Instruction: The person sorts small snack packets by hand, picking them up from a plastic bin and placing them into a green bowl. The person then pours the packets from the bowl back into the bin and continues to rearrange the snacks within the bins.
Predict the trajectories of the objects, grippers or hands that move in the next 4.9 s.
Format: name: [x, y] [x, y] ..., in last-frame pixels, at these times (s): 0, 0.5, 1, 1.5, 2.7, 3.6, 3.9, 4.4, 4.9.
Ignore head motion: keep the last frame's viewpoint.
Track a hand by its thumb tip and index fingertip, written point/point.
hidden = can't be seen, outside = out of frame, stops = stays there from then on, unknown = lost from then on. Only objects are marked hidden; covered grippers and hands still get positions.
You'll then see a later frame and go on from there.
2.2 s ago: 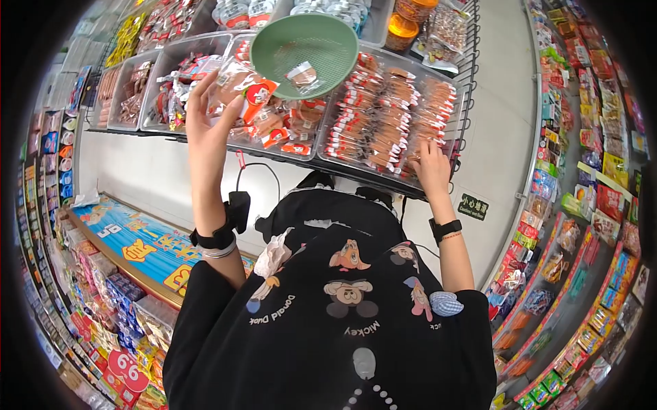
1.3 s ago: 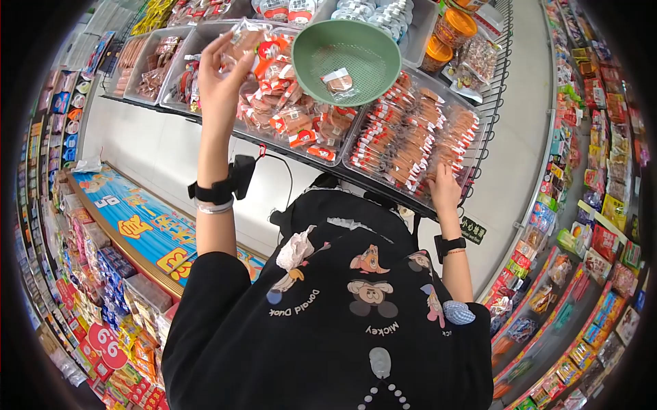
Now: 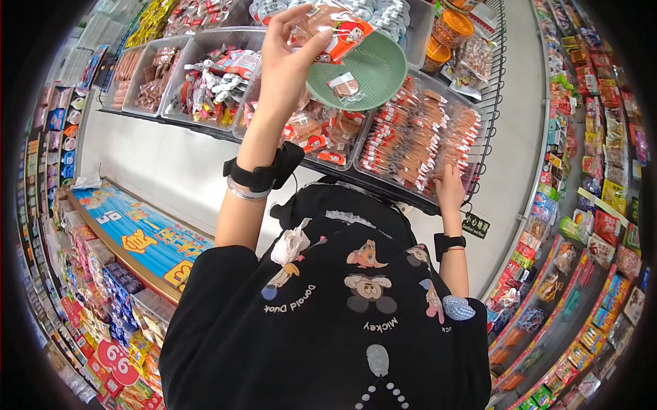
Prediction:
bunch of red and clear snack packets: [334, 31] [300, 9] [336, 9] [366, 52] [427, 201] [434, 194] [462, 198] [456, 184] [458, 154]
left hand: [330, 33]/[310, 9] outside outside [368, 59]/[373, 27] [427, 203]/[456, 195] [430, 192]/[463, 185] [453, 198]/[484, 189] [445, 187]/[476, 180] [453, 160]/[481, 145]
right hand: [438, 180]/[447, 170] [437, 180]/[447, 170] [437, 180]/[447, 170] [438, 181]/[447, 171] [438, 179]/[444, 170] [440, 175]/[450, 165] [441, 186]/[451, 174] [435, 179]/[444, 164] [356, 195]/[355, 189]

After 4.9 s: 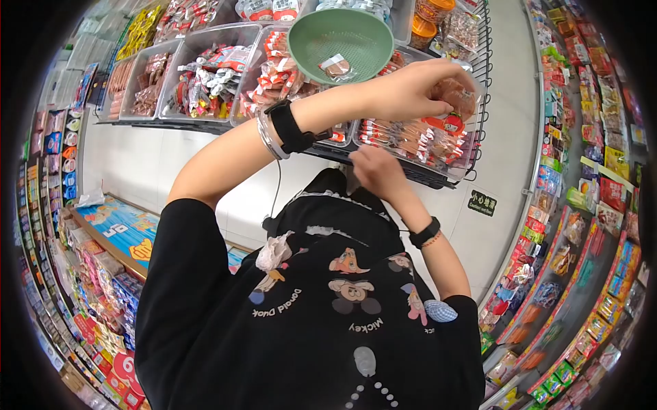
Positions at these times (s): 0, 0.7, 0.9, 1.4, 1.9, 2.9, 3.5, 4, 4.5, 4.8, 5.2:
bunch of red and clear snack packets: [452, 105] [443, 132] [388, 127] [315, 160] [318, 148] [403, 146] [401, 142] hidden hidden hidden hidden
red and clear snack packet: hidden hidden hidden hidden [426, 147] [454, 153] [451, 158] [447, 155] hidden hidden hidden
small clear brown snack packet: [337, 68] [337, 68] [337, 68] [337, 68] [337, 68] [337, 68] [337, 68] [337, 68] [339, 68] [350, 55] [437, 123]
left hand: [448, 109]/[472, 91] [435, 136]/[463, 115] [382, 145]/[400, 101] [308, 173]/[307, 135] [320, 147]/[321, 121] [400, 141]/[398, 130] [383, 139]/[384, 127] [360, 118]/[361, 108] [341, 77]/[326, 56] [351, 67]/[344, 54] [423, 132]/[429, 124]
right hand: [358, 166]/[356, 159] [269, 196]/[262, 176] [286, 180]/[285, 170] [336, 159]/[339, 143] [428, 153]/[442, 136] [458, 152]/[459, 144] [457, 164]/[461, 161] [455, 159]/[455, 154] [463, 162]/[466, 159] [459, 158]/[459, 157] [448, 133]/[436, 133]

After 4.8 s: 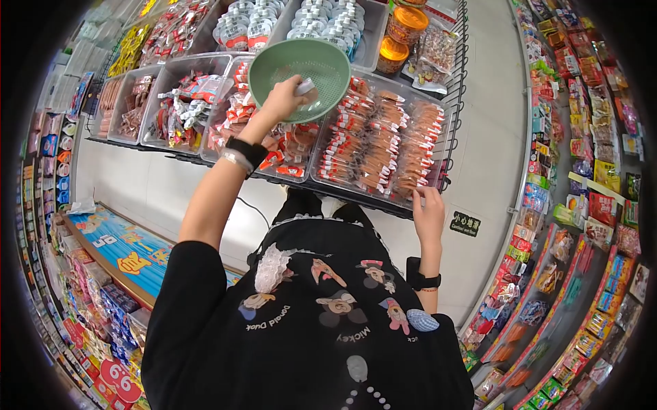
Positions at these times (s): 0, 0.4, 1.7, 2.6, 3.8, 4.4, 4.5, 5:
green plastic bowl: [299, 80] [299, 80] [299, 80] [376, 100] [405, 141] [396, 135] stops
small clear brown snack packet: [306, 90] [374, 167] [410, 190] hidden hidden hidden hidden hidden
left hand: [307, 102]/[301, 88] [360, 178]/[366, 169] [327, 196]/[336, 190] [330, 132]/[320, 113] [184, 137]/[187, 134] [207, 122]/[210, 109] [215, 122]/[220, 110] [224, 133]/[226, 123]
right hand: [417, 193]/[418, 191] [396, 172]/[386, 172] [420, 190]/[420, 186] [425, 206]/[425, 206] [408, 188]/[409, 188] [282, 123]/[287, 123] [276, 125]/[281, 126] [244, 115]/[266, 108]

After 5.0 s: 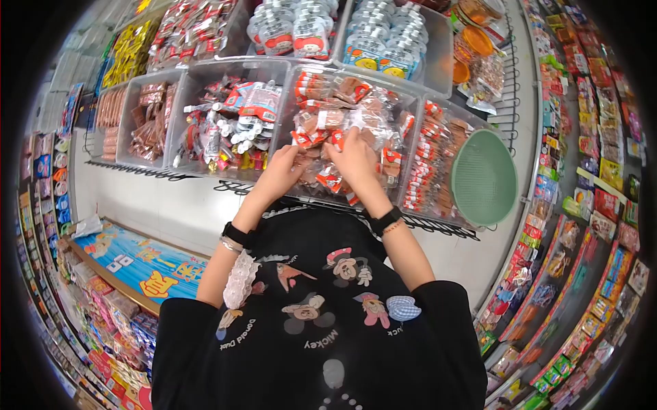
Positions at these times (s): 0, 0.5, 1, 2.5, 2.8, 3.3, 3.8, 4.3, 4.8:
stack of red and clear snack packets: [337, 147] [348, 148] [330, 152] [340, 154] [331, 162] [332, 160] [303, 150] [310, 153] [318, 158]
red and clear snack packet: hidden hidden hidden hidden hidden hidden [359, 181] [372, 171] hidden
left hand: [305, 166]/[305, 153] [300, 161]/[301, 148] [309, 152]/[310, 139] [312, 141]/[321, 146] [331, 161]/[322, 133] [332, 165]/[328, 133] [292, 140]/[289, 120] [297, 146]/[296, 129] [328, 164]/[326, 143]
right hand: [328, 145]/[351, 137] [350, 148]/[369, 132] [350, 144]/[350, 138] [356, 163]/[361, 142] [350, 167]/[348, 151] [365, 153]/[364, 142] [349, 194]/[367, 175] [370, 169]/[380, 162] [327, 161]/[332, 143]

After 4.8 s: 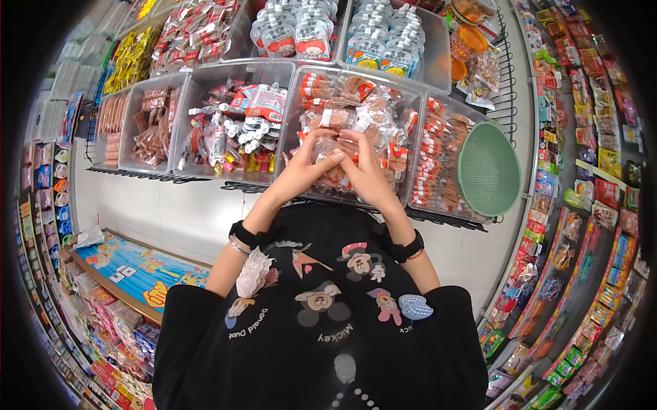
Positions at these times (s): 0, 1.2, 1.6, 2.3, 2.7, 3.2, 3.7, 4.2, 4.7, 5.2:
stack of red and clear snack packets: [330, 152] [408, 163] [410, 163] [414, 164] [410, 163] [397, 141] [321, 92] [385, 115] [417, 162] [386, 156]
red and clear snack packet: hidden [344, 111] [383, 91] hidden hidden hidden hidden hidden hidden hidden
left hand: [341, 156]/[336, 137] [332, 124]/[339, 94] [369, 110]/[379, 90] [325, 127]/[316, 112] [334, 129]/[322, 109] [339, 137]/[333, 109] [346, 141]/[331, 112] [303, 131]/[311, 123] [303, 118]/[309, 113] [336, 132]/[337, 125]
right hand: [338, 154]/[342, 137] [397, 173]/[408, 165] [399, 174]/[410, 165] [404, 171]/[416, 162] [399, 170]/[411, 161] [388, 154]/[400, 142] [325, 99]/[327, 82] [379, 124]/[387, 106] [408, 165]/[418, 157] [380, 168]/[380, 148]

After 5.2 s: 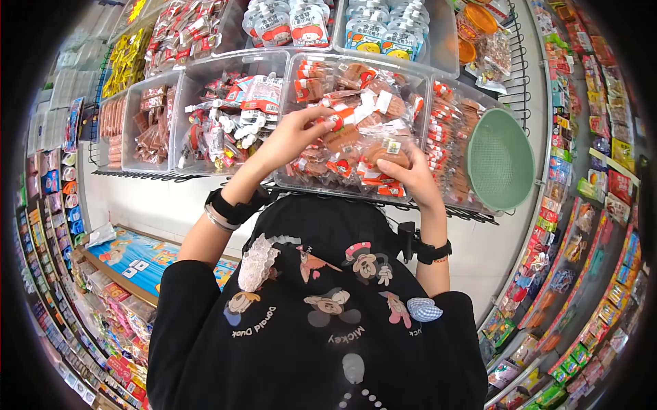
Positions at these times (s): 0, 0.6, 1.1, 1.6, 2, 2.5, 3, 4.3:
stack of red and clear snack packets: [386, 150] [394, 124] [369, 123] [349, 131] [347, 131] [377, 146] [385, 165] [367, 167]
red and clear snack packet: [334, 123] [342, 141] [344, 132] hidden hidden hidden hidden hidden
left hand: [330, 125]/[333, 117] [337, 148]/[340, 133] [336, 115]/[348, 110] [360, 130]/[342, 110] [351, 124]/[338, 112] [323, 115]/[321, 107] [334, 137]/[316, 118] [362, 160]/[353, 143]
right hand: [378, 163]/[379, 140] [387, 128]/[391, 117] [369, 122]/[371, 109] [374, 114]/[357, 105] [361, 120]/[354, 118] [365, 142]/[372, 125] [379, 160]/[386, 145] [386, 142]/[363, 142]

